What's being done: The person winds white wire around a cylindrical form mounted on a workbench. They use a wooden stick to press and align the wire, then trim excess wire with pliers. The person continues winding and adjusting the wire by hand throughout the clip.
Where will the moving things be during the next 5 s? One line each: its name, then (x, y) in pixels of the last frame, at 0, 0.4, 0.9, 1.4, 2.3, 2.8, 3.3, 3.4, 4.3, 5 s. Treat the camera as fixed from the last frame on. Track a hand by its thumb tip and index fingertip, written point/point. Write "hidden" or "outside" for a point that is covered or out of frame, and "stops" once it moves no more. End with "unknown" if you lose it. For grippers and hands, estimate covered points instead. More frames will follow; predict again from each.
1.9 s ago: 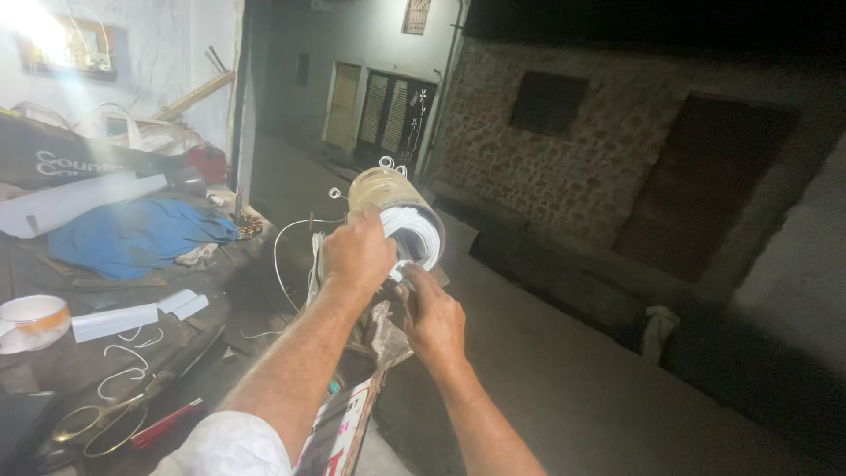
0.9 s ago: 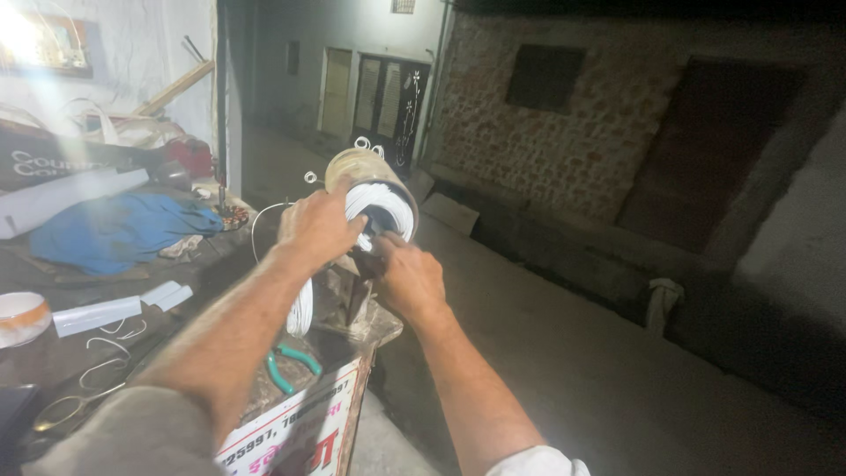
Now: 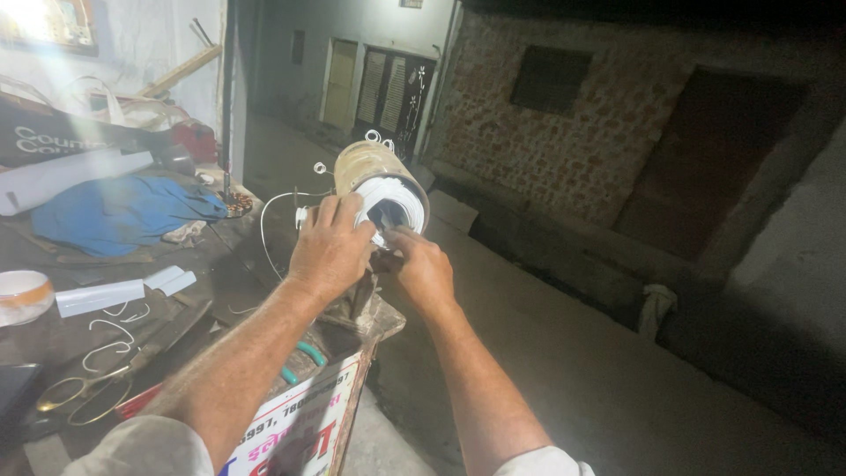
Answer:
short piece of white wire: hidden hidden (365, 251) (369, 247) (248, 267) hidden hidden hidden hidden hidden
left hand: (369, 250)/(366, 236) (376, 252)/(371, 252) (355, 267)/(349, 260) (361, 263)/(353, 255) (248, 278)/(231, 273) (234, 279)/(218, 267) (347, 247)/(352, 224) (362, 251)/(378, 221) (370, 230)/(367, 227) (370, 241)/(363, 228)

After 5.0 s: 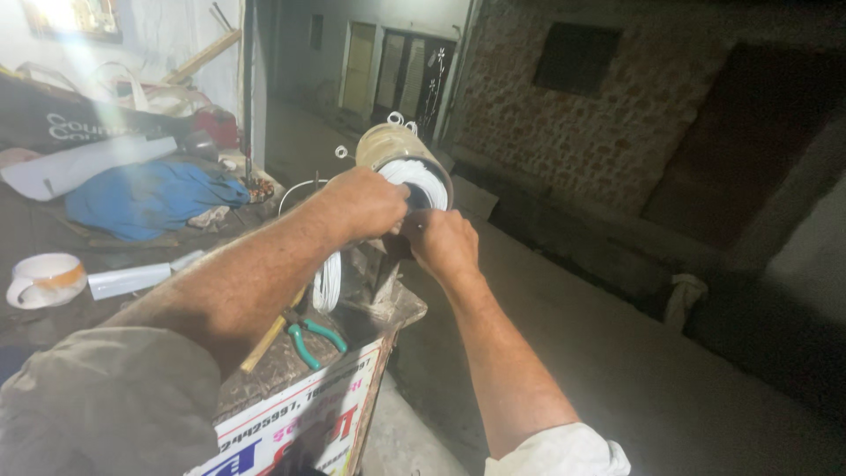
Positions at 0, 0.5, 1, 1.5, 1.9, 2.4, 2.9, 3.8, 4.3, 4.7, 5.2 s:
flat wooden stick: (268, 337) (268, 337) (268, 337) (268, 337) (268, 337) (268, 337) (268, 337) (277, 296) (168, 212) (415, 274) (452, 309)
left hand: (390, 225)/(384, 212) (379, 212)/(378, 212) (388, 212)/(388, 210) (399, 211)/(376, 155) (387, 194)/(373, 173) (390, 206)/(372, 173) (366, 228)/(357, 179) (252, 332)/(243, 320) (156, 257)/(143, 226) (345, 425)/(338, 422) (358, 240)/(341, 201)
right hand: (404, 227)/(409, 227) (394, 235)/(411, 225) (394, 229)/(413, 218) (374, 262)/(401, 219) (393, 247)/(395, 232) (381, 316)/(384, 271) (399, 282)/(419, 257) (337, 461)/(342, 460) (332, 470)/(334, 469) (371, 357)/(407, 312) (449, 367)/(439, 364)

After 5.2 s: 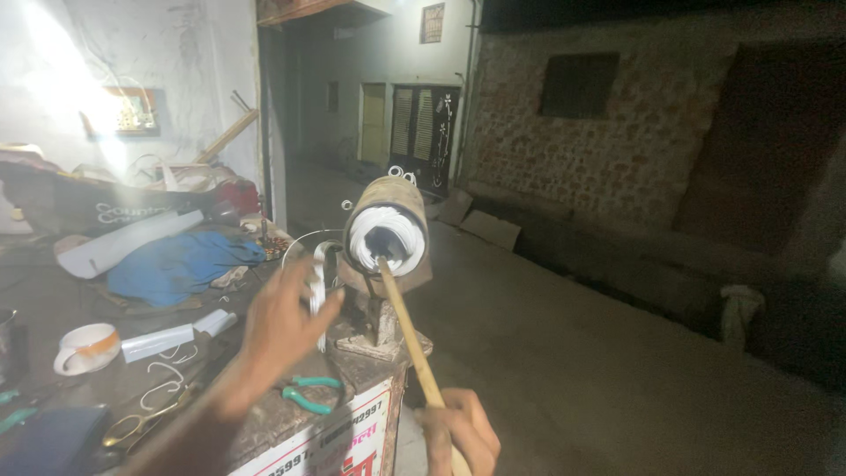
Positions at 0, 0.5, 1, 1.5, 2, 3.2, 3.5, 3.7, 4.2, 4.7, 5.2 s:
cylindrical motor stator with white windings: (387, 227) (393, 238) (390, 229) (398, 245) (383, 243) (388, 237) (387, 240) (385, 241) (391, 238) stops
flat wooden stick: (418, 357) (436, 351) (435, 341) (449, 348) (456, 363) (425, 371) (468, 367) (459, 363) (424, 318) (409, 365) (431, 361)
left hand: (341, 297)/(323, 263) (392, 242)/(416, 217) (399, 240)/(419, 218) (386, 241)/(397, 214) (367, 269)/(338, 222) (364, 264)/(336, 244) (367, 268)/(337, 247) (365, 268)/(338, 249) (368, 268)/(335, 248) (371, 270)/(335, 244) (356, 258)/(351, 221)
right hand: (433, 415)/(426, 413) (442, 384)/(434, 369) (448, 387)/(440, 375) (468, 401)/(456, 393) (445, 397)/(446, 411) (428, 373)/(427, 397) (484, 382)/(464, 403) (457, 349)/(442, 373) (409, 263)/(401, 289) (411, 323)/(406, 353) (484, 403)/(467, 419)

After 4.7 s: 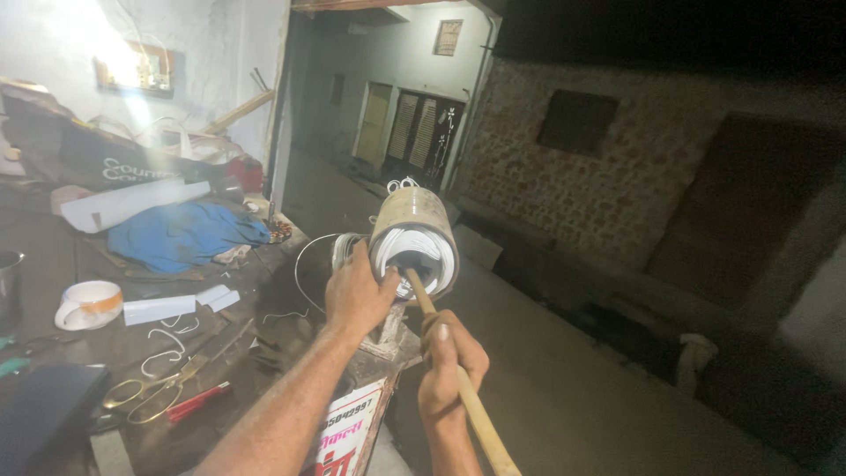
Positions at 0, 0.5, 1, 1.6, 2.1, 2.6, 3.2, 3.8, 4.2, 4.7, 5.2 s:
cylindrical motor stator with white windings: (412, 245) (415, 246) (427, 248) (415, 247) (421, 261) (413, 255) (409, 250) (412, 249) (414, 253) (413, 248) (409, 248)
flat wooden stick: (456, 368) (488, 373) (485, 378) (513, 382) (446, 397) (446, 384) (455, 320) (446, 395) (469, 377) (449, 364) outside
left hand: (394, 270)/(363, 238) (381, 256)/(383, 219) (425, 233)/(435, 209) (402, 239)/(412, 225) (415, 269)/(426, 238) (398, 273)/(423, 223) (388, 285)/(415, 222) (388, 280)/(414, 221) (392, 279)/(412, 222) (390, 287)/(407, 217) (361, 377)/(345, 366)
right hand: (443, 327)/(430, 355) (514, 413)/(488, 426) (516, 435)/(495, 452) outside (527, 437)/(514, 442) (466, 335)/(459, 336) (443, 274)/(434, 276) (503, 336)/(479, 335) (468, 313)/(452, 311) (431, 299)/(426, 291) outside/(508, 461)

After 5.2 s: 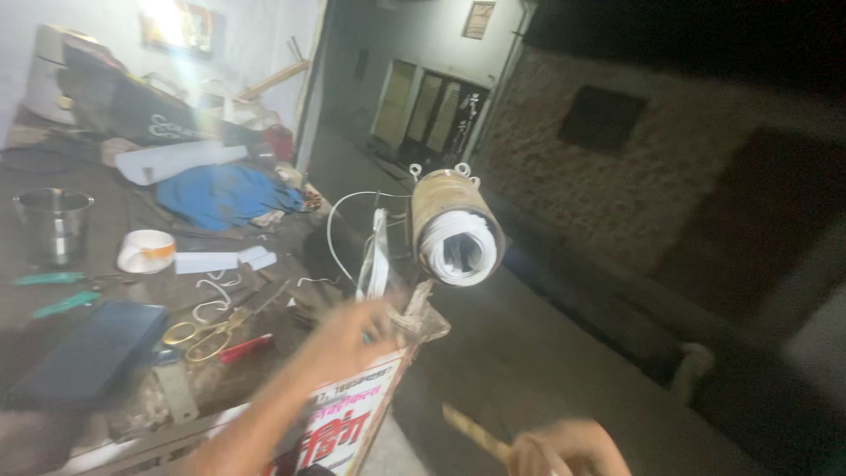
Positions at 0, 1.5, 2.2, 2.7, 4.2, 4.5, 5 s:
cylindrical motor stator with white windings: (453, 227) (463, 226) (435, 225) (431, 211) (465, 215) (457, 217) (457, 214)
flat wooden stick: (486, 440) (333, 251) stops
left hand: (399, 344)/(383, 333) (450, 266)/(414, 213) (388, 239)/(393, 202) (353, 211)/(339, 173) (443, 229)/(418, 188) (449, 237)/(435, 190) (443, 228)/(430, 188)
right hand: (542, 450)/(539, 432) (498, 438)/(512, 410) (521, 402)/(528, 381) (538, 296)/(553, 271) (462, 261)/(470, 249) (480, 227)/(497, 208) (481, 227)/(493, 221)

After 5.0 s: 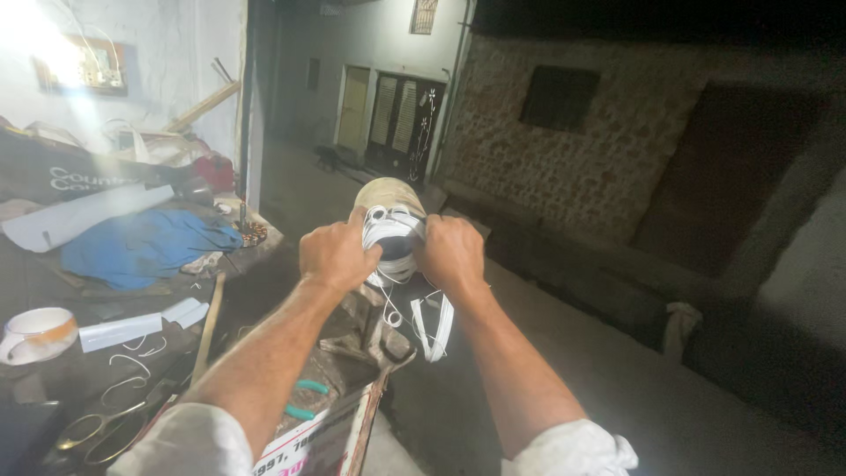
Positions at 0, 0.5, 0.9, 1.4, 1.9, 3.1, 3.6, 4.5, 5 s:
left hand: (378, 247)/(360, 207) (377, 255)/(366, 221) (377, 257)/(366, 229) (368, 298)/(367, 262) (367, 296)/(368, 270) (382, 288)/(385, 285) (380, 290)/(388, 278) (383, 289)/(387, 287) (400, 296)/(393, 290)
right hand: (419, 240)/(431, 231) (426, 263)/(441, 253) (431, 265)/(446, 258) (425, 309)/(428, 292) (415, 309)/(408, 291) (425, 288)/(407, 277) (412, 282)/(416, 274) (416, 279)/(417, 276) (424, 297)/(426, 278)

